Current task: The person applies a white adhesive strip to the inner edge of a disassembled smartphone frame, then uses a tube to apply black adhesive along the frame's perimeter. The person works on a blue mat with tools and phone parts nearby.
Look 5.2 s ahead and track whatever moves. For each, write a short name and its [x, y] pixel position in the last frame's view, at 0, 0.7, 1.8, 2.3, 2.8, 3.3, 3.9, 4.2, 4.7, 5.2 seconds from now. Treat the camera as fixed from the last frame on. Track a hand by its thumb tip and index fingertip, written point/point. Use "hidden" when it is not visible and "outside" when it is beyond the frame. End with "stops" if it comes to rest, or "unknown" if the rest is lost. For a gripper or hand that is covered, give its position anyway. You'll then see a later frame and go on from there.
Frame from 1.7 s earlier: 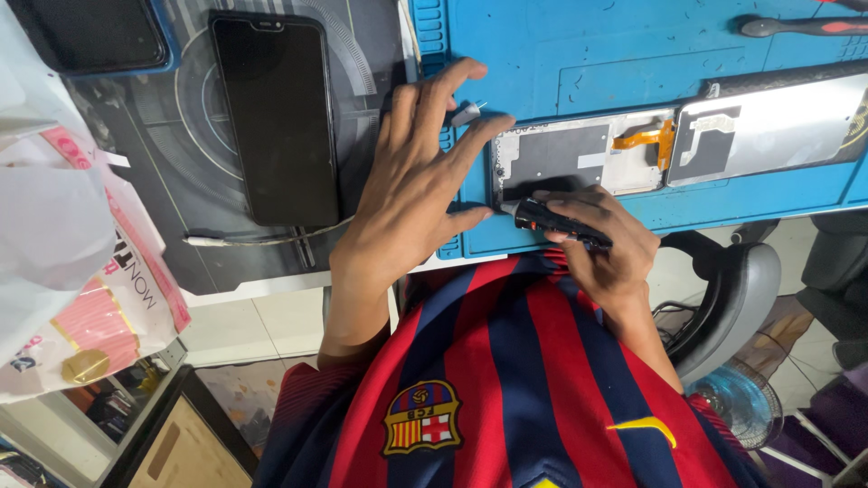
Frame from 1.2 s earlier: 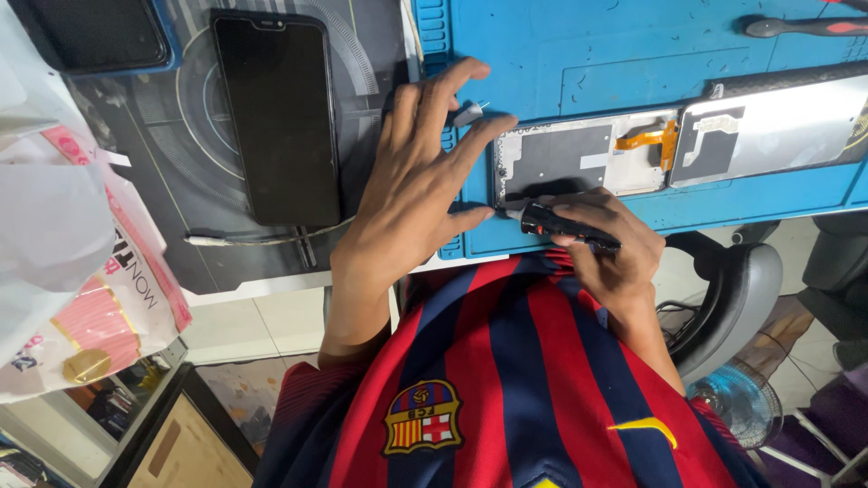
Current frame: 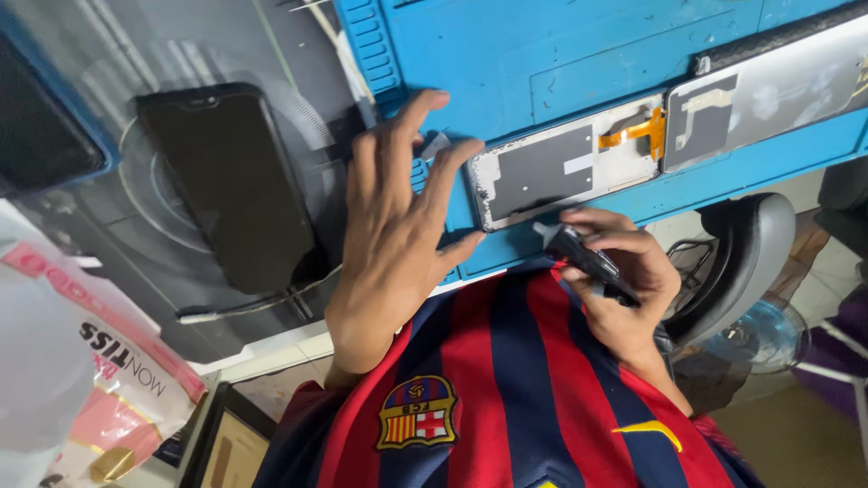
black T-7000 glue tube: [591, 264] [583, 264] hidden outside outside [841, 155] [839, 176] [838, 177] outside [708, 332]
disassembled smartphone frame: [566, 163] [566, 163] [566, 163] [601, 176] [608, 177] [611, 192] [628, 212] [633, 212] [609, 219] [609, 219]
silver-backed phone screen with orange flex cable: [770, 95] [770, 95] [770, 95] [772, 165] [760, 184] [731, 167] [738, 188] [741, 183] [769, 190] [769, 190]
left hand: [476, 242]/[473, 147] [482, 249]/[497, 151] [536, 280]/[544, 158] [629, 264]/[764, 172] [637, 259]/[765, 166] [648, 264]/[792, 177] [659, 283]/[811, 215] [662, 284]/[796, 213] [565, 342]/[622, 235] [580, 313]/[620, 224]
right hand: [562, 267]/[592, 242] [550, 264]/[580, 234] outside/[861, 260] [767, 256]/outside [796, 269]/outside [782, 243]/outside [784, 271]/[862, 164] [780, 269]/[862, 167] [811, 315]/outside [708, 348]/[694, 309]

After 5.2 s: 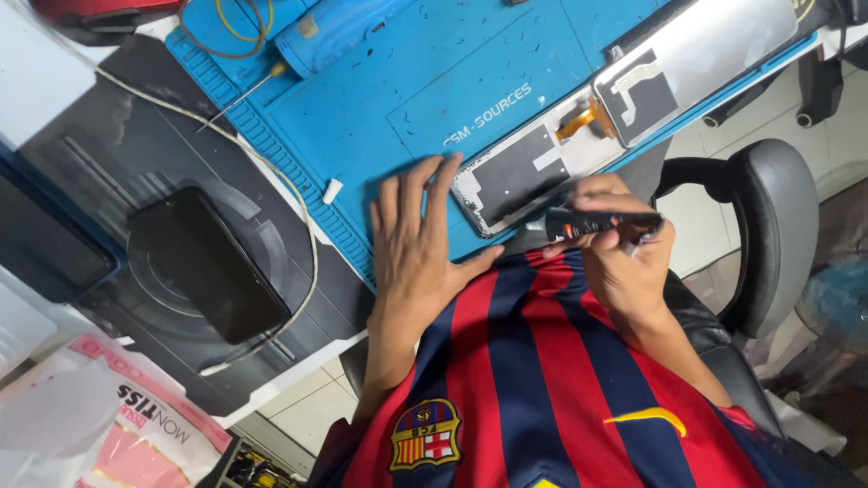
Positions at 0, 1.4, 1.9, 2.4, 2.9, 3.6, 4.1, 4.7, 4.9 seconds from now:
black T-7000 glue tube: [602, 225] [566, 232] [564, 233] [577, 229] [572, 226] [582, 224] [586, 222] [569, 229] [578, 227]
right hand: [603, 241]/[583, 208] [528, 240]/[550, 217] [528, 241]/[548, 218] [536, 232]/[558, 212] [530, 224]/[556, 203] [541, 220]/[562, 203] [542, 218]/[565, 201] [526, 228]/[550, 209] [532, 224]/[555, 205]

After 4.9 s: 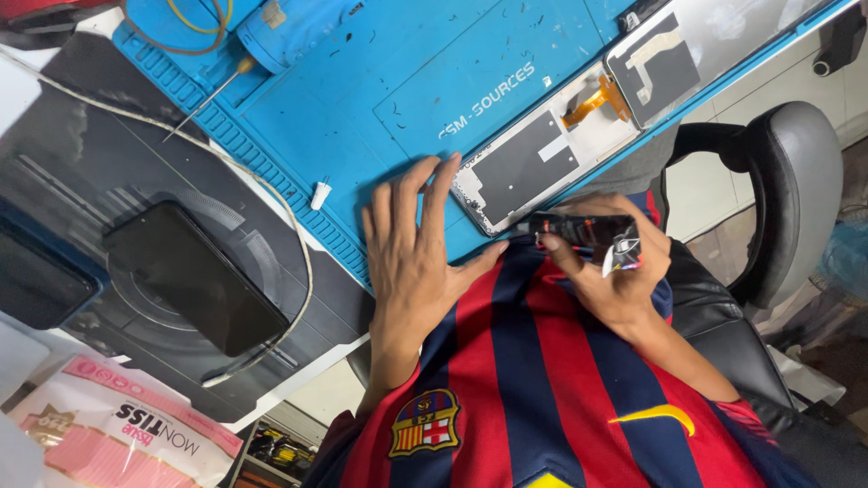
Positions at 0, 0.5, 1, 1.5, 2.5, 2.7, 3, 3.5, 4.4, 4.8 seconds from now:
black T-7000 glue tube: [585, 232] [606, 218] [590, 227] [587, 230] [594, 230] [588, 229] [591, 231] [600, 224] [606, 220] [610, 215]
right hand: [534, 229]/[559, 208] [561, 218]/[587, 200] [550, 227]/[575, 208] [542, 228]/[569, 206] [538, 217]/[565, 196] [536, 218]/[563, 196] [537, 216]/[564, 198] [540, 205]/[568, 188] [543, 196]/[576, 179] [551, 189]/[583, 175]

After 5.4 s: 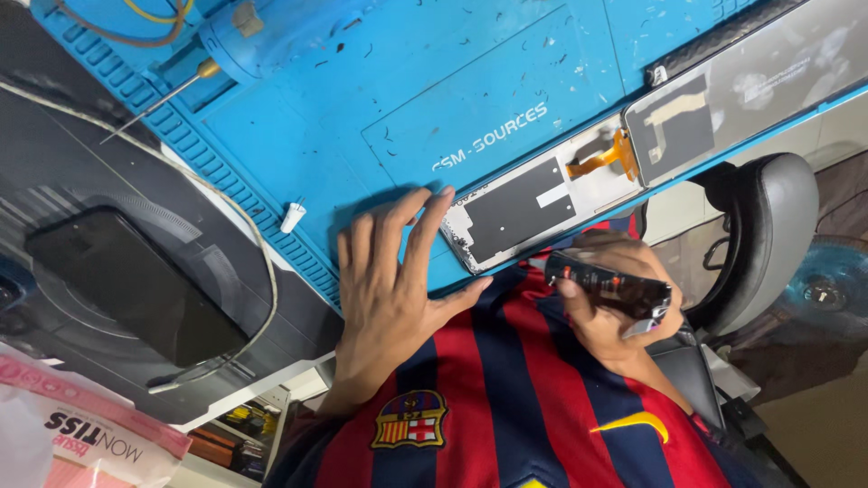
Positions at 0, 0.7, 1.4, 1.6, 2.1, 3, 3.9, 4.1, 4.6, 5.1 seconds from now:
black T-7000 glue tube: [606, 285] [617, 280] [608, 287] [611, 295] [620, 295] [633, 294] [622, 294] [636, 291] [618, 295] [622, 293]
right hand: [559, 275]/[588, 255] [573, 262]/[600, 251] [556, 267]/[590, 254] [550, 265]/[588, 250] [561, 266]/[598, 254] [573, 260]/[608, 247] [568, 262]/[605, 253] [580, 256]/[610, 248] [561, 264]/[600, 251] [564, 261]/[602, 250]

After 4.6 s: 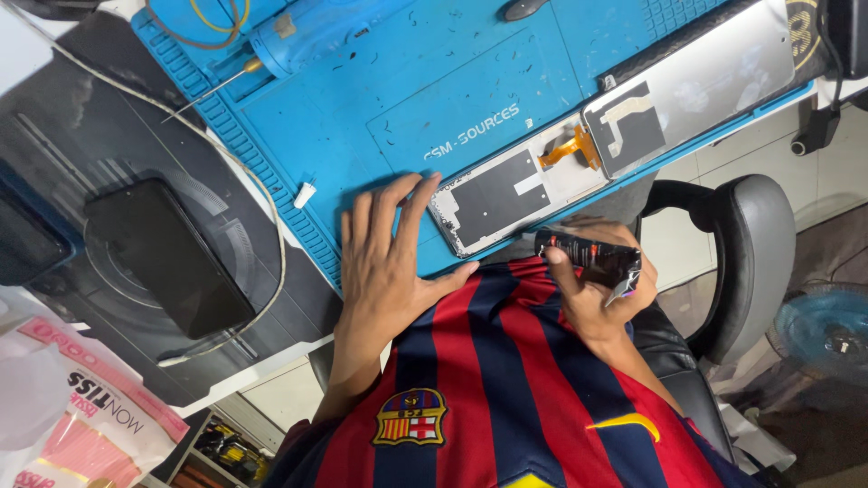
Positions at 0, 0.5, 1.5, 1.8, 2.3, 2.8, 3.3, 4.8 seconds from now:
black T-7000 glue tube: [587, 255] [591, 252] [607, 251] [613, 248] [605, 251] [612, 248] [604, 249] [618, 244]
right hand: [536, 228]/[571, 216] [538, 225]/[572, 215] [557, 218]/[588, 209] [561, 217]/[590, 210] [557, 220]/[587, 211] [563, 218]/[592, 210] [556, 220]/[587, 214] [569, 213]/[605, 205]

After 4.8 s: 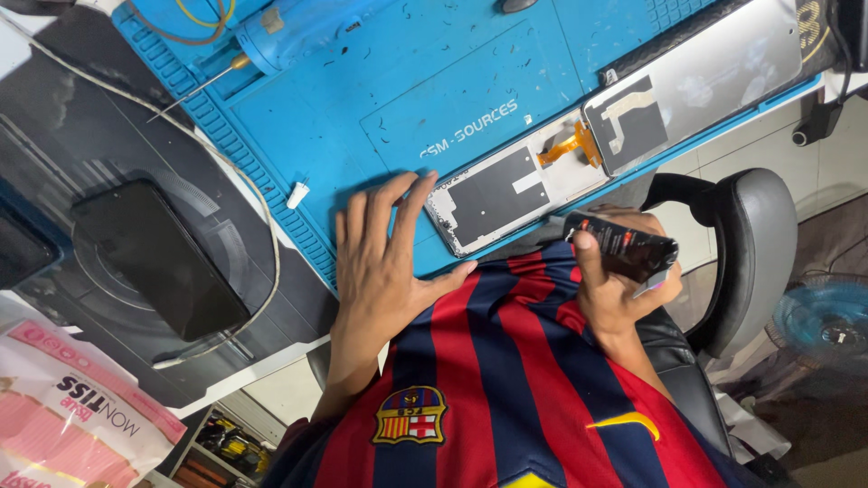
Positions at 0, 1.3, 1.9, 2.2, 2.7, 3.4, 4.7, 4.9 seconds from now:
black T-7000 glue tube: [620, 244] [629, 242] [628, 242] [632, 242] [631, 243] [643, 240] [646, 237] [650, 235]
right hand: [570, 212]/[606, 204] [581, 211]/[617, 205] [581, 218]/[620, 212] [584, 211]/[623, 206] [585, 212]/[628, 206] [596, 210]/[639, 211] [606, 219]/[636, 214] [607, 218]/[638, 214]

